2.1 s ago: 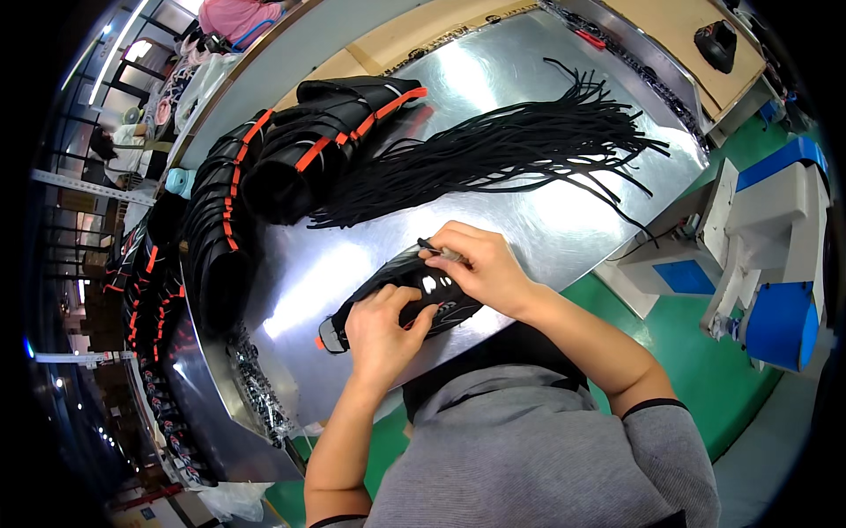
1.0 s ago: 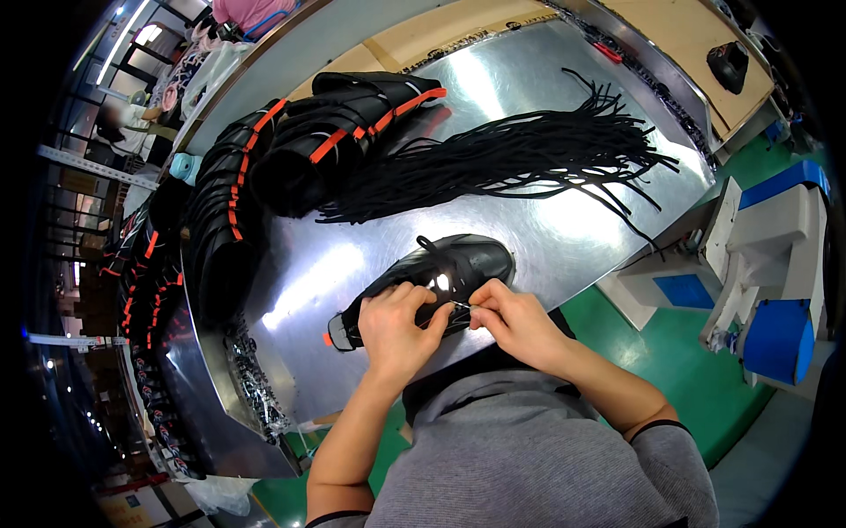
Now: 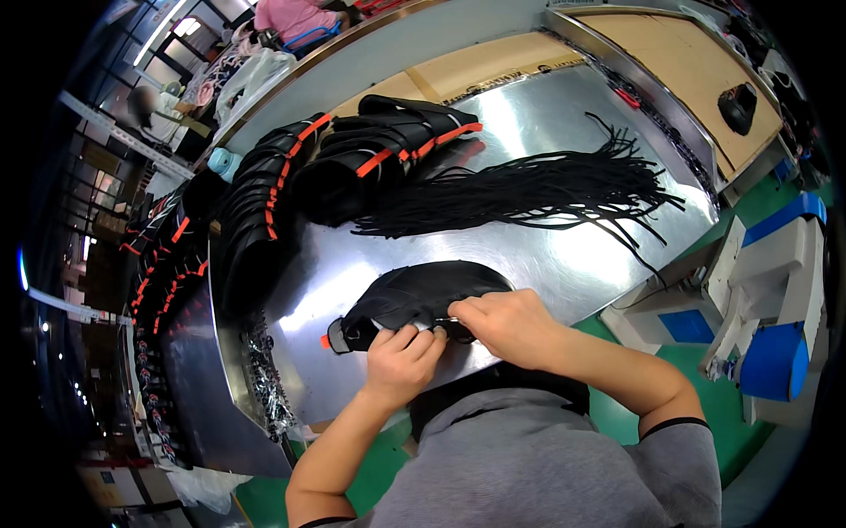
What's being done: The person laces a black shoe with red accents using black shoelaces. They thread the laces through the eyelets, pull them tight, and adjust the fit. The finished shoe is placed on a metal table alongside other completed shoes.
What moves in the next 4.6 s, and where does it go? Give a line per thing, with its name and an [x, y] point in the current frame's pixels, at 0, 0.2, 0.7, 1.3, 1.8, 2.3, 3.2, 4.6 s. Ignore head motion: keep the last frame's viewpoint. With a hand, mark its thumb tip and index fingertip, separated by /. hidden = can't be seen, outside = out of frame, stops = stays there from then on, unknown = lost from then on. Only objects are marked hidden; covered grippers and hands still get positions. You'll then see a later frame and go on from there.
black shoe upper with red accents: [420, 298] [427, 300] [434, 311] [446, 317] [441, 313] [444, 311] [451, 308] [460, 298]
black shoelace: [443, 323] [443, 326] [458, 306] [467, 329] [465, 323] [474, 341] [452, 316] [456, 359]
small metal lacing hook tool: [449, 319] [444, 323] [486, 282] [501, 320] [481, 289] [474, 316] hidden hidden
left hand: [433, 344]/[439, 335] [437, 344]/[445, 334] [459, 344]/[455, 337] [443, 317]/[431, 292] [453, 314]/[430, 299] [459, 325]/[434, 306] [435, 300]/[415, 284] [428, 278]/[427, 267]
right hand: [469, 327]/[464, 318] [466, 330]/[462, 323] [463, 288]/[463, 275] [477, 333]/[470, 328] [462, 300]/[461, 298] [487, 321]/[494, 311] [490, 279]/[488, 271] [465, 404]/[458, 399]

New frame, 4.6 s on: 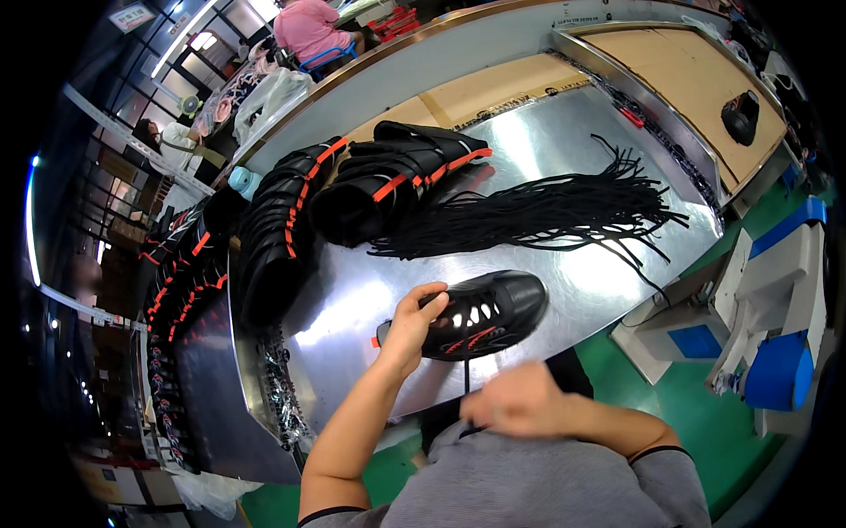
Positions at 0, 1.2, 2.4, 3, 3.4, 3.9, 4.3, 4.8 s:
black shoe upper with red accents: [473, 315] [472, 303] [471, 333] [468, 339] [399, 372] [264, 308] [267, 302] hidden
black shoe upper with red accents: hidden hidden hidden hidden [348, 215] [348, 215] [351, 209] [349, 295]
black shoelace: [467, 372] [480, 308] [476, 332] [473, 337] [427, 349] hidden hidden hidden
black shoelace: hidden hidden hidden hidden hidden hidden [423, 226] [707, 316]
small metal lacing hook tool: hidden [487, 337] hidden [487, 286] [445, 310] [420, 240] [423, 229] [449, 271]
left hand: [443, 295]/[443, 285] [472, 331]/[454, 319] [454, 355]/[461, 353] [409, 384]/[416, 374] [358, 398]/[376, 376] [304, 267]/[295, 260] [390, 218]/[379, 215] [327, 330]/[333, 322]
right hand: [473, 415]/[466, 410] [493, 336]/[499, 330] [482, 294]/[485, 285] [487, 295]/[489, 285] [430, 318]/[433, 312] [426, 248]/[427, 242] [418, 232]/[419, 223] unknown

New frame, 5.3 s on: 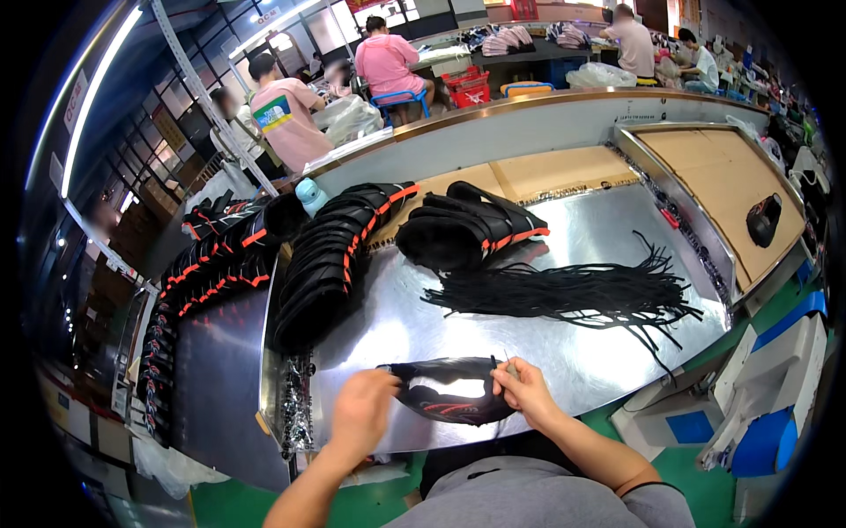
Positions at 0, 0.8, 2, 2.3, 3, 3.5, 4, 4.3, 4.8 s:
black shoe upper with red accents: [449, 392] [462, 359] [473, 402] [458, 374] [481, 343] [489, 351] [488, 378] [491, 374] [492, 368]
black shoelace: [496, 376] [512, 408] [510, 420] [501, 424] [503, 409] [535, 400] [508, 335] [513, 340] [512, 344]
small metal lacing hook tool: [510, 370] [521, 358] hidden hidden [511, 388] [565, 426] [530, 347] [526, 356] [509, 391]
left hand: [396, 386]/[390, 373] [481, 362]/[489, 357] [504, 399]/[514, 368] [459, 372]/[478, 382] [474, 370]/[475, 358] [467, 365]/[470, 353] [499, 383]/[487, 378] [503, 374]/[486, 377] [503, 372]/[485, 374]
right hand: [496, 372]/[497, 375] [505, 365]/[501, 369] [507, 393]/[518, 381] [542, 367]/[547, 348] [491, 393]/[495, 395] [543, 430]/[543, 430] [510, 345]/[509, 340] [519, 362]/[525, 350] [514, 398]/[518, 390]

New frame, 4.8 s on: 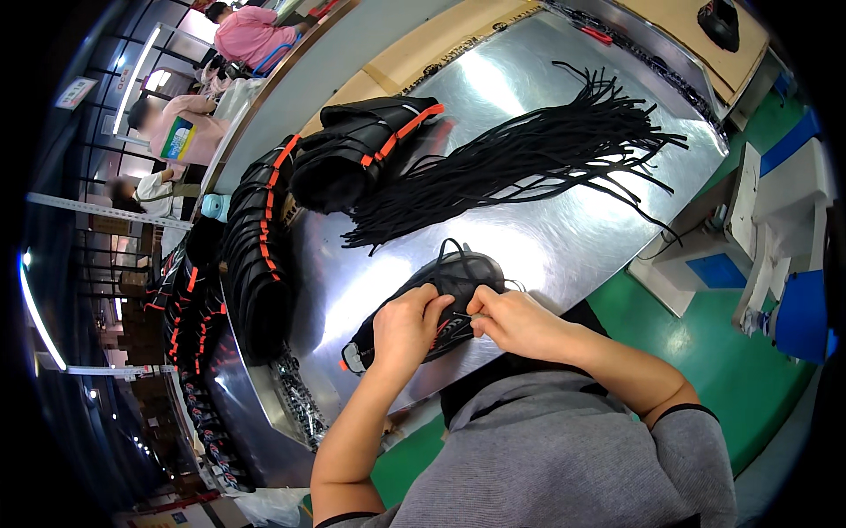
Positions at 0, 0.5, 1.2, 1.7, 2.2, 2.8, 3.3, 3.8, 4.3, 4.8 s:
black shoe upper with red accents: [434, 298] [436, 304] [402, 302] [421, 338] [426, 341] [418, 326] [438, 290] [418, 297] [434, 303] [431, 295]
black shoelace: [452, 253] [452, 253] [460, 337] [465, 354] [456, 333] [347, 322] [439, 373] [436, 288] [459, 289] [460, 321]
small metal lacing hook tool: [467, 315] [475, 287] [487, 246] [493, 270] [498, 303] [507, 277] [521, 250] [469, 278] [487, 268] [471, 304]
left hand: [449, 297]/[431, 307] [451, 330]/[454, 309] [440, 315]/[444, 312] [451, 331]/[456, 338] [435, 310]/[443, 310] [276, 330]/[275, 322] [417, 412]/[417, 412] [426, 279]/[426, 276] [407, 271]/[430, 296] [448, 303]/[446, 304]
right hand: [474, 322]/[478, 310] [470, 319]/[471, 299] [460, 287]/[476, 251] [463, 297]/[476, 270] [471, 314]/[487, 305] [476, 304]/[496, 277] [499, 265]/[521, 241] [445, 293]/[445, 281] [462, 275]/[458, 272] [459, 316]/[466, 268]

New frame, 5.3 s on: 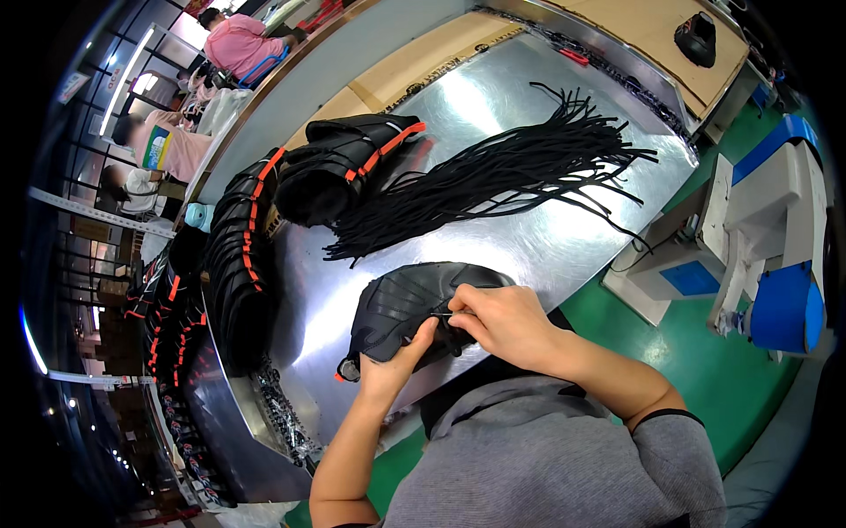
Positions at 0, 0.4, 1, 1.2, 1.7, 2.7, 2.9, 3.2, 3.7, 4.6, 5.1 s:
black shoe upper with red accents: [416, 310] [413, 313] [424, 320] [423, 321] [422, 316] [418, 298] [413, 299] [412, 298] [411, 306] [419, 335] [444, 344]
black shoelace: [453, 338] [446, 331] [438, 322] [438, 325] [316, 333] [427, 290] [427, 290] [427, 290] [434, 313] [447, 353] [445, 299]
small metal lacing hook tool: [447, 314] hidden hidden hidden hidden [441, 324] [438, 325] [435, 321] hidden hidden [498, 192]
left hand: [433, 322]/[422, 310] [426, 326]/[427, 314] [429, 307]/[434, 311] [432, 309]/[432, 308] [273, 373]/[276, 361] [418, 333]/[408, 333] [417, 330]/[405, 323] [418, 329]/[409, 321] [422, 337]/[414, 324] [437, 370]/[439, 366] [443, 380]/[440, 364]
right hand: [455, 320]/[464, 309] [450, 325]/[448, 299] [435, 277]/[429, 267] [436, 274]/[430, 268] [442, 257]/[443, 255] [443, 330]/[448, 318] [442, 330]/[448, 317] [439, 327]/[446, 314] [433, 323]/[439, 305] [449, 337]/[449, 331] [442, 246]/[429, 237]

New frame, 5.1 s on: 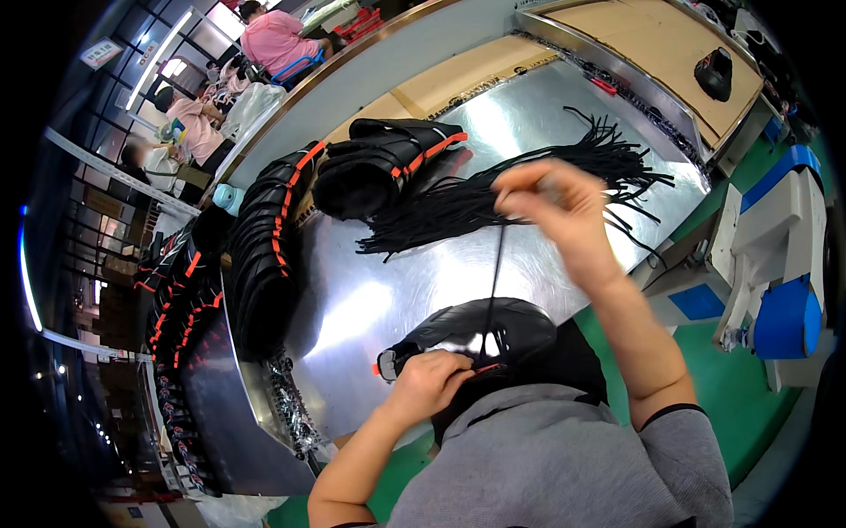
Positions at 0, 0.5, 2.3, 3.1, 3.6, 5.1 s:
black shoe upper with red accents: [473, 339] [449, 337] [463, 319] [468, 303] [439, 259] [449, 300]
black shoelace: [494, 284] [478, 348] [473, 311] [480, 306] [435, 264] [489, 257]
small metal lacing hook tool: [549, 193] [493, 316] hidden hidden hidden [497, 268]
left hand: [469, 375]/[469, 358] [452, 336]/[440, 319] [455, 307]/[435, 284] [459, 339]/[450, 319] [443, 295]/[439, 286] [477, 314]/[461, 309]
right hand: [494, 237]/[483, 226] [477, 347]/[475, 347] [481, 281]/[479, 267] [506, 328]/[515, 311] [499, 359]/[497, 347] [483, 274]/[481, 258]

